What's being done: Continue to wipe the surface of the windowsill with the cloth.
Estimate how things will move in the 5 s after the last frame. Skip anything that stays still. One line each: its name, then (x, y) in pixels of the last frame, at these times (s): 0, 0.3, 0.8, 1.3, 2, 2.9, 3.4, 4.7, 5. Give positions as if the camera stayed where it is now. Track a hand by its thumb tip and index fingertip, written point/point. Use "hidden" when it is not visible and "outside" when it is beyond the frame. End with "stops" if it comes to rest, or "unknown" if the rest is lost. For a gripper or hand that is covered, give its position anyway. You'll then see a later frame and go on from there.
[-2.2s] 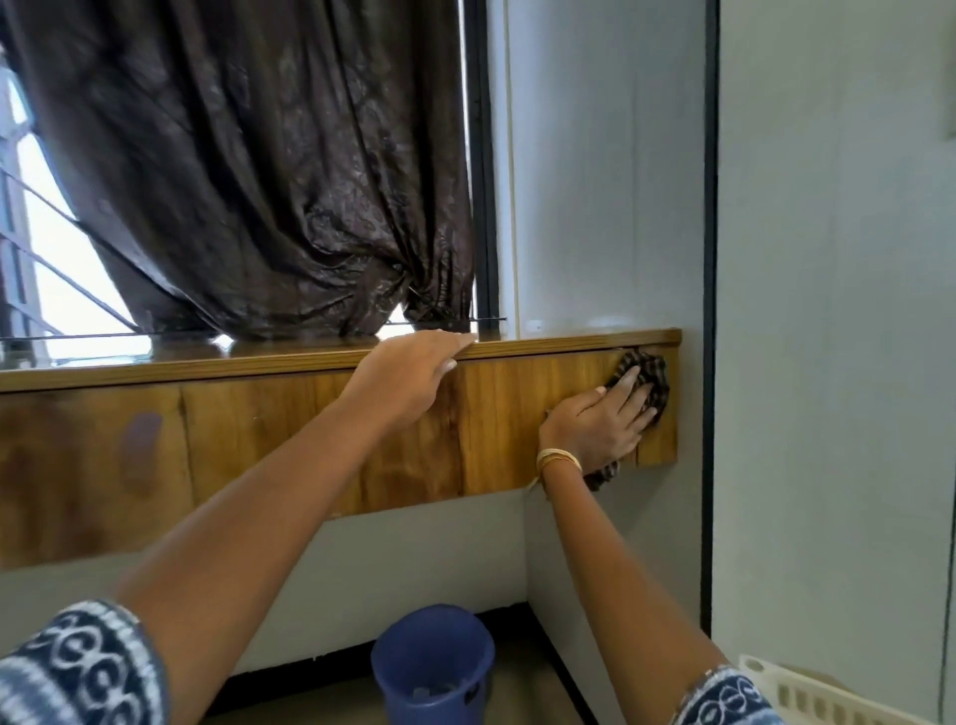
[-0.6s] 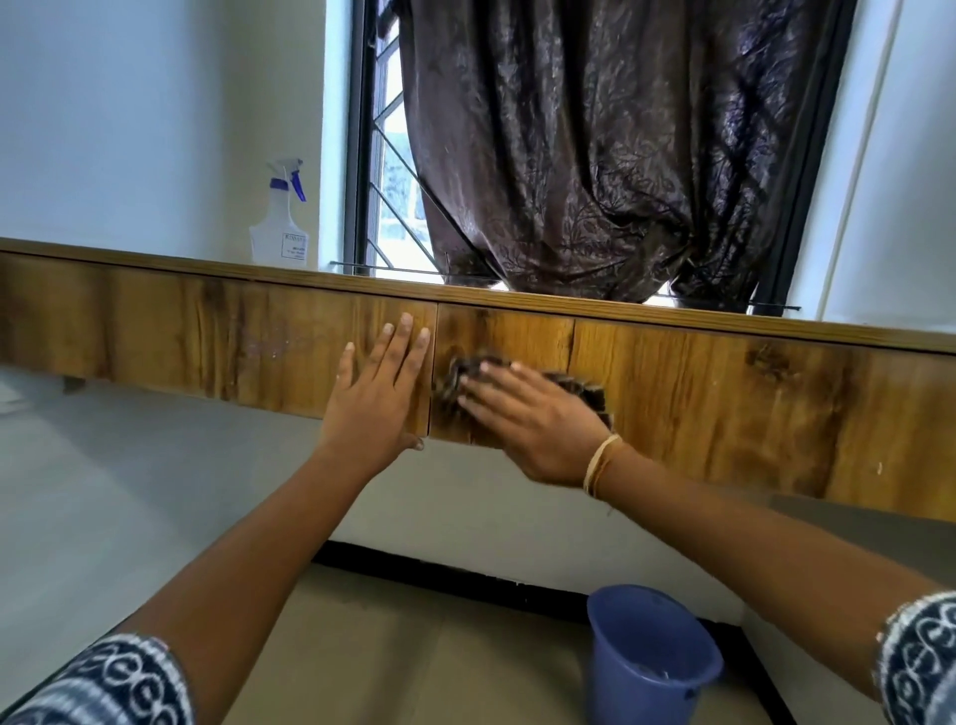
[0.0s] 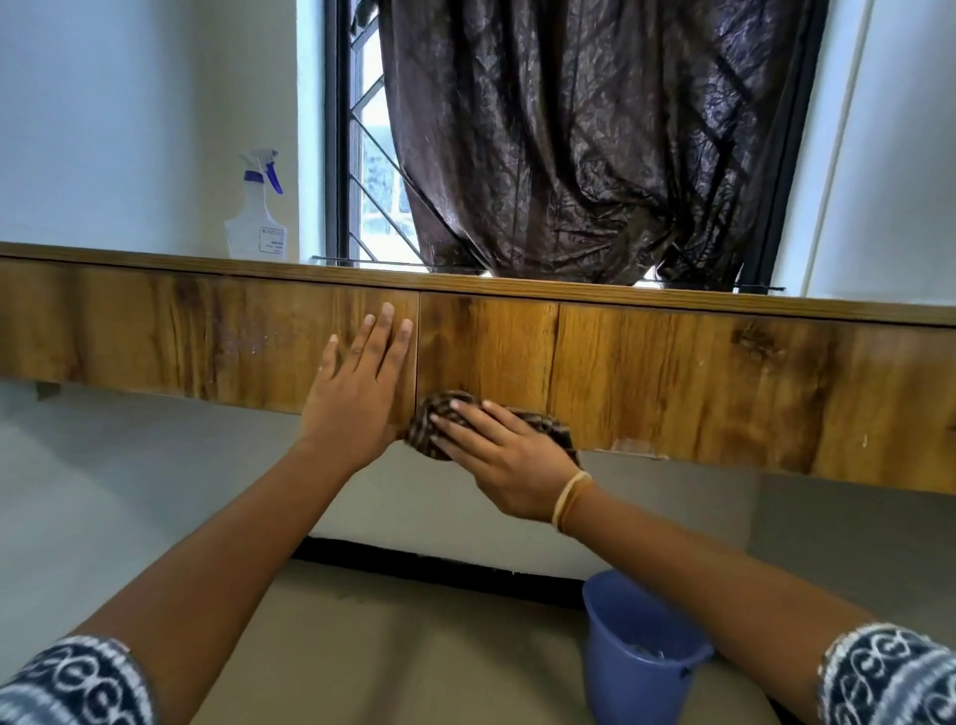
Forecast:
dark striped cloth: (471, 422) (645, 421) (599, 421) (878, 410) outside (474, 335) (386, 392) (264, 284) (275, 389)
left hand: (408, 427)/(394, 323) (450, 429)/(398, 320) (547, 491)/(533, 391) (686, 551)/(687, 437) (722, 564)/(714, 445) (333, 464)/(285, 403) (194, 394)/(272, 409) (144, 388)/(230, 412) (140, 394)/(238, 410)
right hand: (476, 464)/(445, 422) (641, 457)/(639, 413) (601, 454)/(587, 410) (809, 423)/(822, 383) outside (456, 367)/(437, 325) (403, 413)/(363, 392) (275, 322)/(252, 283) (279, 430)/(237, 403)

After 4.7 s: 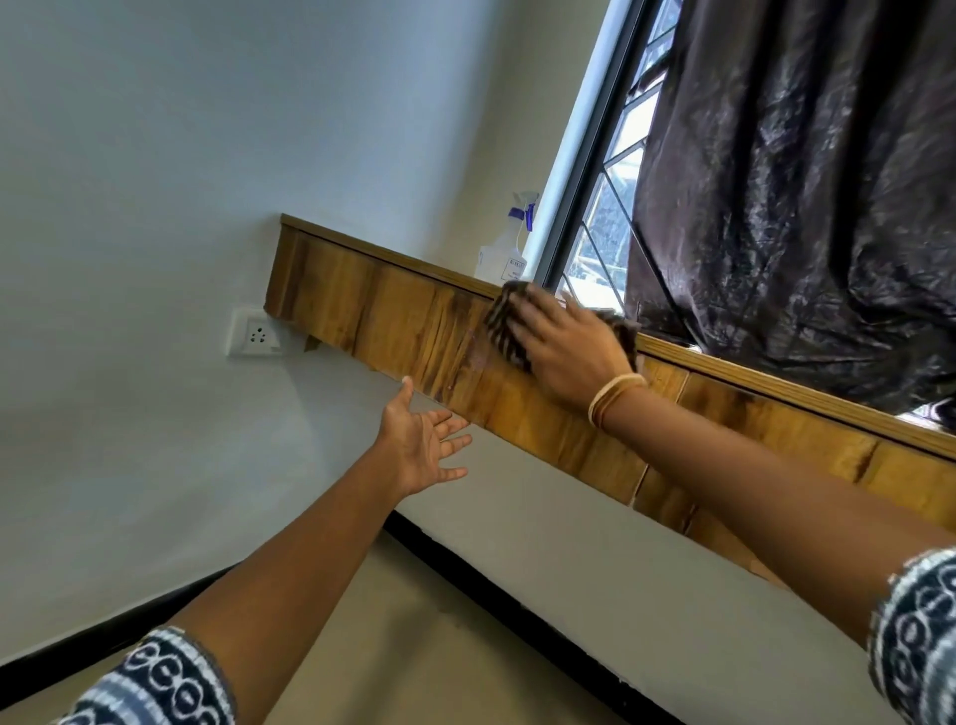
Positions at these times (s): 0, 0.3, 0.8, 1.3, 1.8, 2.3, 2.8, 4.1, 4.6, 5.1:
dark striped cloth: (530, 318) (504, 414) (481, 328) (537, 315) (613, 320) (745, 372) outside (912, 448) (592, 341) (444, 370)
left hand: (410, 379)/(454, 417) (406, 383)/(461, 418) (379, 372)/(427, 401) (386, 353)/(425, 398) (529, 395)/(492, 346) (673, 421)/(680, 341) outside (645, 441)/(644, 349) (422, 354)/(402, 304) (361, 342)/(367, 351)
right hand: (529, 355)/(518, 314) (497, 453)/(469, 415) (462, 378)/(449, 339) (533, 350)/(526, 309) (612, 343)/(615, 327) (743, 386)/(740, 367) outside (823, 456)/(882, 421) (539, 363)/(557, 319) (448, 394)/(431, 369)

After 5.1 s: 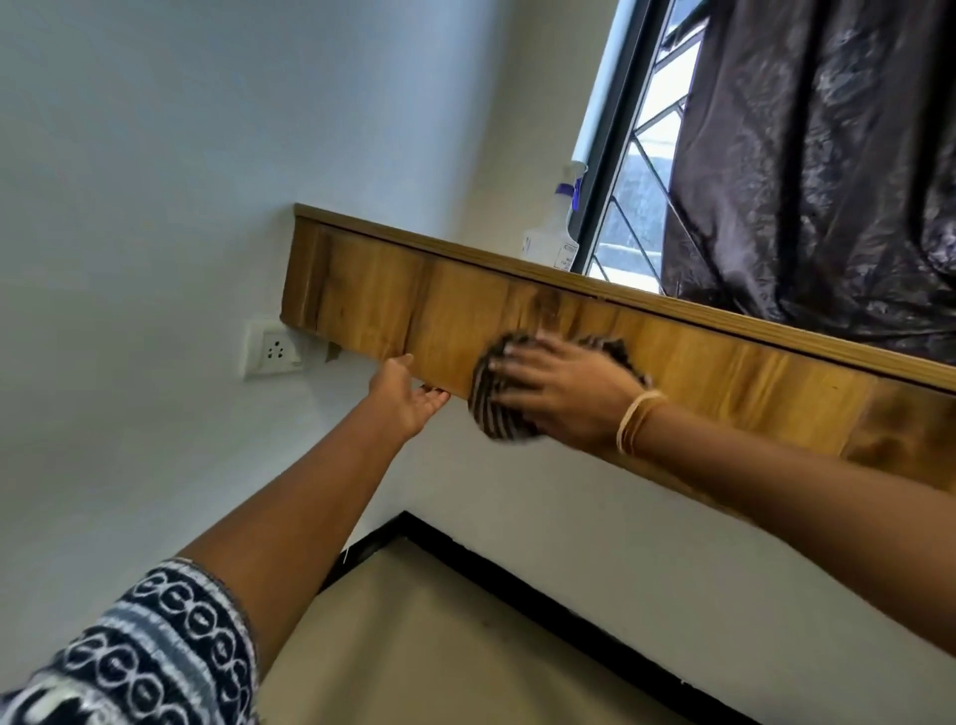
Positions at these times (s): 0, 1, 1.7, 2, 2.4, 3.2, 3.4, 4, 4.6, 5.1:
dark striped cloth: (523, 383) (425, 340) (414, 234) (382, 224) (322, 220) (312, 276) (345, 266) (318, 279) (445, 267) (557, 322)
left hand: (418, 355)/(418, 363) (359, 356)/(405, 363) (340, 334)/(364, 339) (342, 335)/(354, 334) (339, 335)/(353, 333) (338, 341)/(355, 331) (338, 338)/(357, 334) (315, 358)/(355, 343) (341, 334)/(364, 337) (339, 337)/(360, 340)
right hand: (532, 412)/(506, 382) (422, 380)/(400, 345) (404, 244)/(402, 216) (362, 232)/(361, 209) (312, 255)/(300, 226) (317, 296)/(300, 280) (340, 294)/(324, 266) (313, 307)/(298, 284) (419, 302)/(420, 261) (541, 352)/(535, 309)

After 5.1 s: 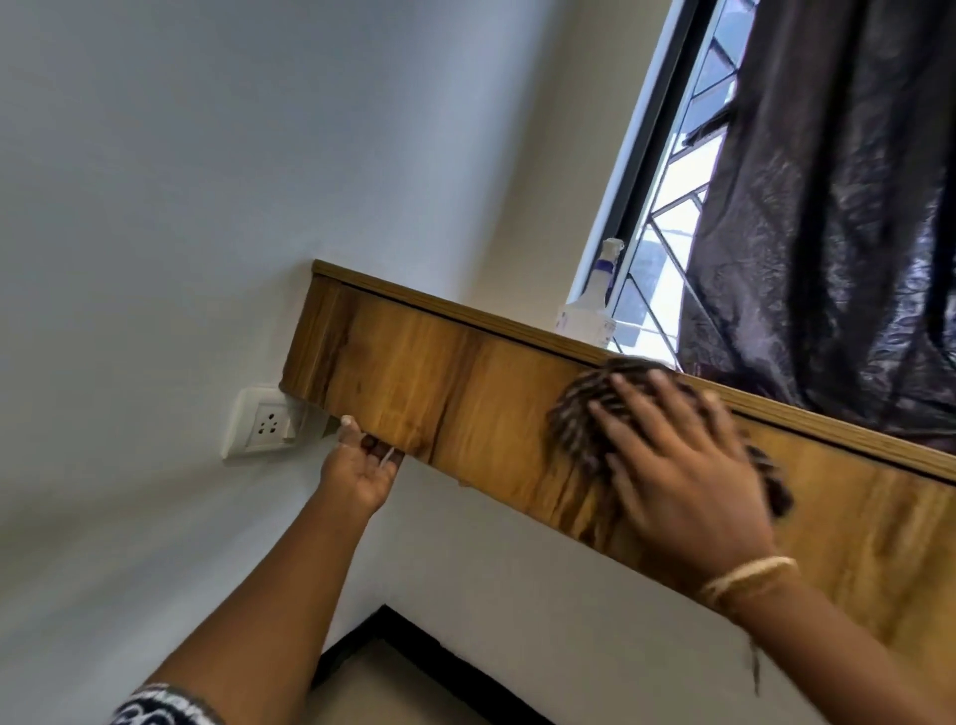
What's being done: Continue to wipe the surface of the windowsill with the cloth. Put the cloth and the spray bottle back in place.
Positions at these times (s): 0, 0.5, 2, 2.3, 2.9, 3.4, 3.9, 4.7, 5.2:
dark striped cloth: (635, 422) (641, 528) outside outside (547, 405) (369, 451) outside outside (789, 428)
left hand: (351, 415)/(373, 416) (483, 496)/(481, 491) (781, 631)/(763, 602) (558, 567)/(535, 483) (383, 492)/(373, 396) (285, 498)/(274, 421) (398, 666)/(380, 643) outside (551, 353)/(519, 356)
right hand: (616, 458)/(606, 403) (645, 559)/(613, 506) outside (936, 596)/outside (487, 417)/(509, 364) (364, 475)/(331, 449) (441, 660)/(400, 680) outside (739, 354)/(637, 402)

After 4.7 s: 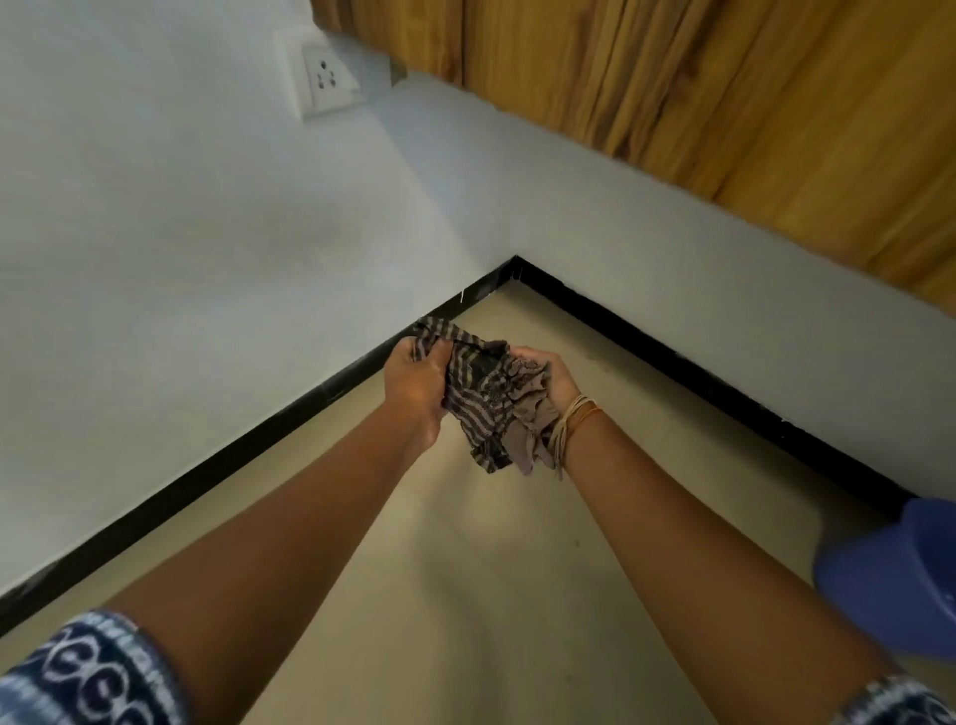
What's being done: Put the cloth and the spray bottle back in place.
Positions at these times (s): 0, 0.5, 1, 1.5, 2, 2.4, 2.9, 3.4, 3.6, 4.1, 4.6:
dark striped cloth: (488, 395) outside hidden outside outside stops
left hand: (446, 343)/(445, 340) outside unknown
right hand: (506, 357)/(481, 368) outside unknown

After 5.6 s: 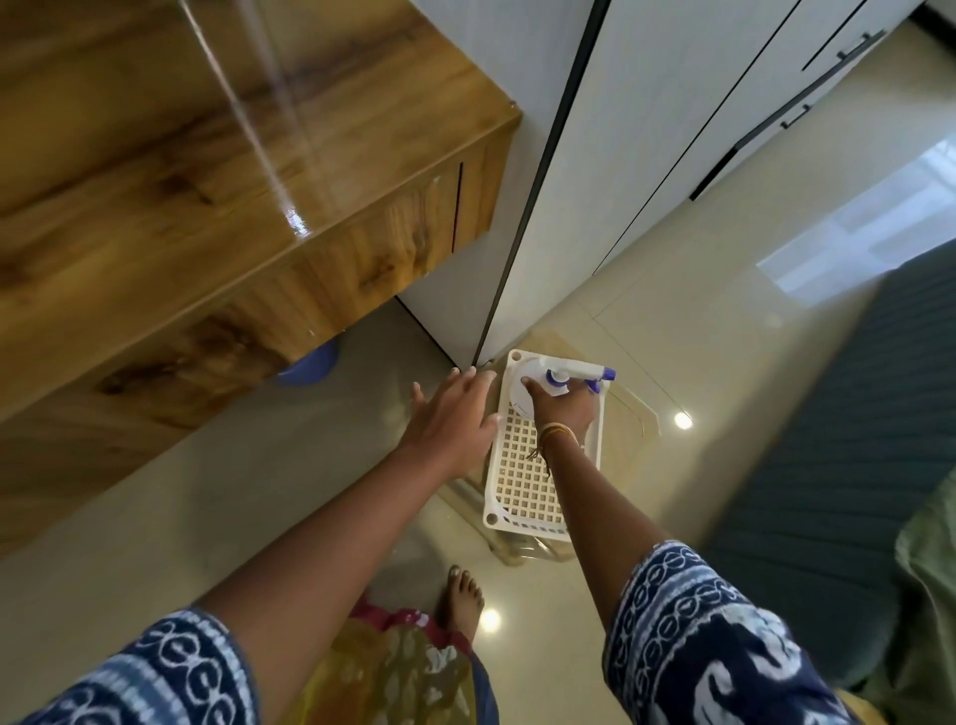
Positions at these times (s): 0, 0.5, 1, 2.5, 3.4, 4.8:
dark striped cloth: outside outside outside outside outside (548, 483)
left hand: (495, 406)/(488, 364) (369, 426)/(351, 365) outside unknown
right hand: (522, 378)/(555, 382) (421, 415)/(427, 433) outside unknown

